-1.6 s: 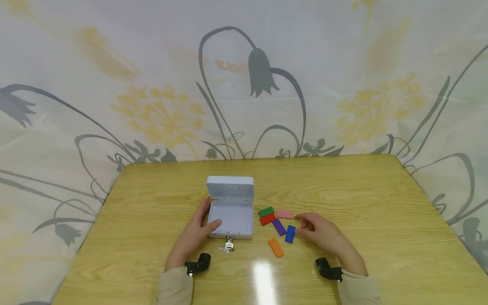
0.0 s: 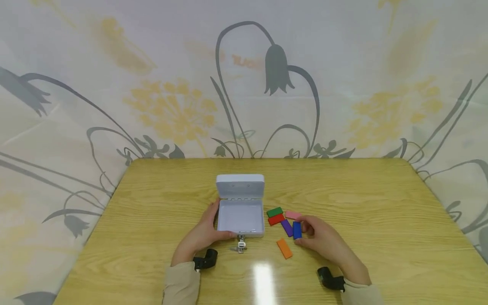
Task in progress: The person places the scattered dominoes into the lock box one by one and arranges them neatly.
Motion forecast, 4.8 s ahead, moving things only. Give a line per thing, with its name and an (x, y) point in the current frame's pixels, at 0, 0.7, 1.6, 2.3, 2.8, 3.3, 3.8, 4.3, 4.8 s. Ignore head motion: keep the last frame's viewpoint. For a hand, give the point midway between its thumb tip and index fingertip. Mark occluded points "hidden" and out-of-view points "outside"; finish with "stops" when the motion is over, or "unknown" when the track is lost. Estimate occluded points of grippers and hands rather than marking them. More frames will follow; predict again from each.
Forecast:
blue domino: (297, 230) (291, 220) (269, 210) (249, 210) (235, 209) (226, 213) stops
right hand: (296, 232) (290, 218) (268, 210) (249, 212) (237, 211) (228, 215) stops

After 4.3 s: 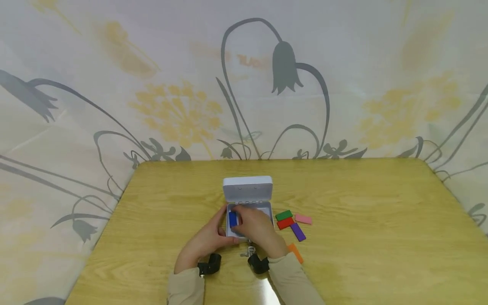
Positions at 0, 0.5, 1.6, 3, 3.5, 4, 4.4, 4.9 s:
right hand: (234, 219) (237, 220) (234, 214) (282, 201) (298, 205) (301, 210) stops

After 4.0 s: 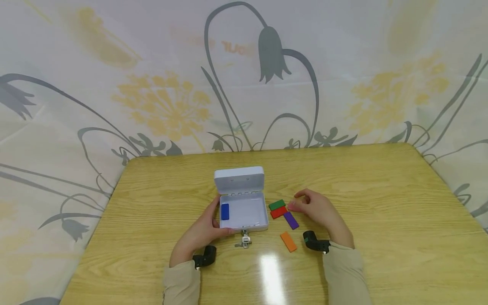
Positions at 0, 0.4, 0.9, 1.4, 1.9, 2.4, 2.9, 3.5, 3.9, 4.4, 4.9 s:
pink domino: (292, 207) (295, 205) (294, 202) (293, 201) (292, 202) (292, 204) (293, 205) (293, 202) (289, 201) (284, 200) (280, 200)
right hand: (293, 200) (291, 201) (292, 201) (296, 200) (296, 201) (293, 204) (293, 205) (292, 202) (290, 201) (284, 200) (280, 200)

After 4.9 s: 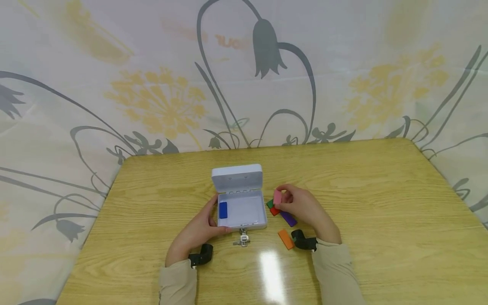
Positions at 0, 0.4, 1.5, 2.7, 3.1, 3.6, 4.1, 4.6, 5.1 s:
pink domino: (278, 197) (273, 197) (268, 198) (246, 202) (242, 201) (234, 204) (233, 205) stops
right hand: (277, 197) (274, 197) (268, 198) (247, 203) (243, 202) (234, 204) (234, 206) (234, 208) (234, 210)

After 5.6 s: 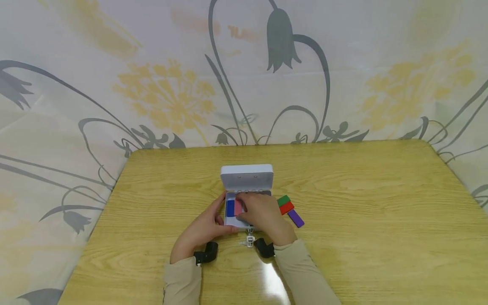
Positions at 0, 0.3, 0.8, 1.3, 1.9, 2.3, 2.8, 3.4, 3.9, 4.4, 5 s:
right hand: (240, 208) (240, 208) (240, 209) (240, 210) (239, 208) (238, 201) (242, 202) (254, 200) (265, 195) (278, 192) (284, 201)

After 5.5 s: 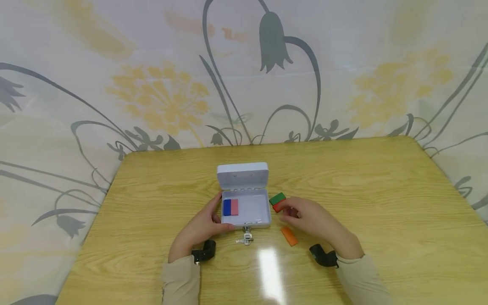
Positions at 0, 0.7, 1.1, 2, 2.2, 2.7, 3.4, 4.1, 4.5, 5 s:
orange domino: (289, 236) (288, 234) (289, 235) (281, 229) (279, 225) (271, 216) (266, 206) (250, 200) (245, 204) (244, 204)
right hand: (281, 216) (286, 232) (289, 237) (279, 230) (277, 226) (271, 216) (266, 208) (251, 202) (246, 204) (245, 205)

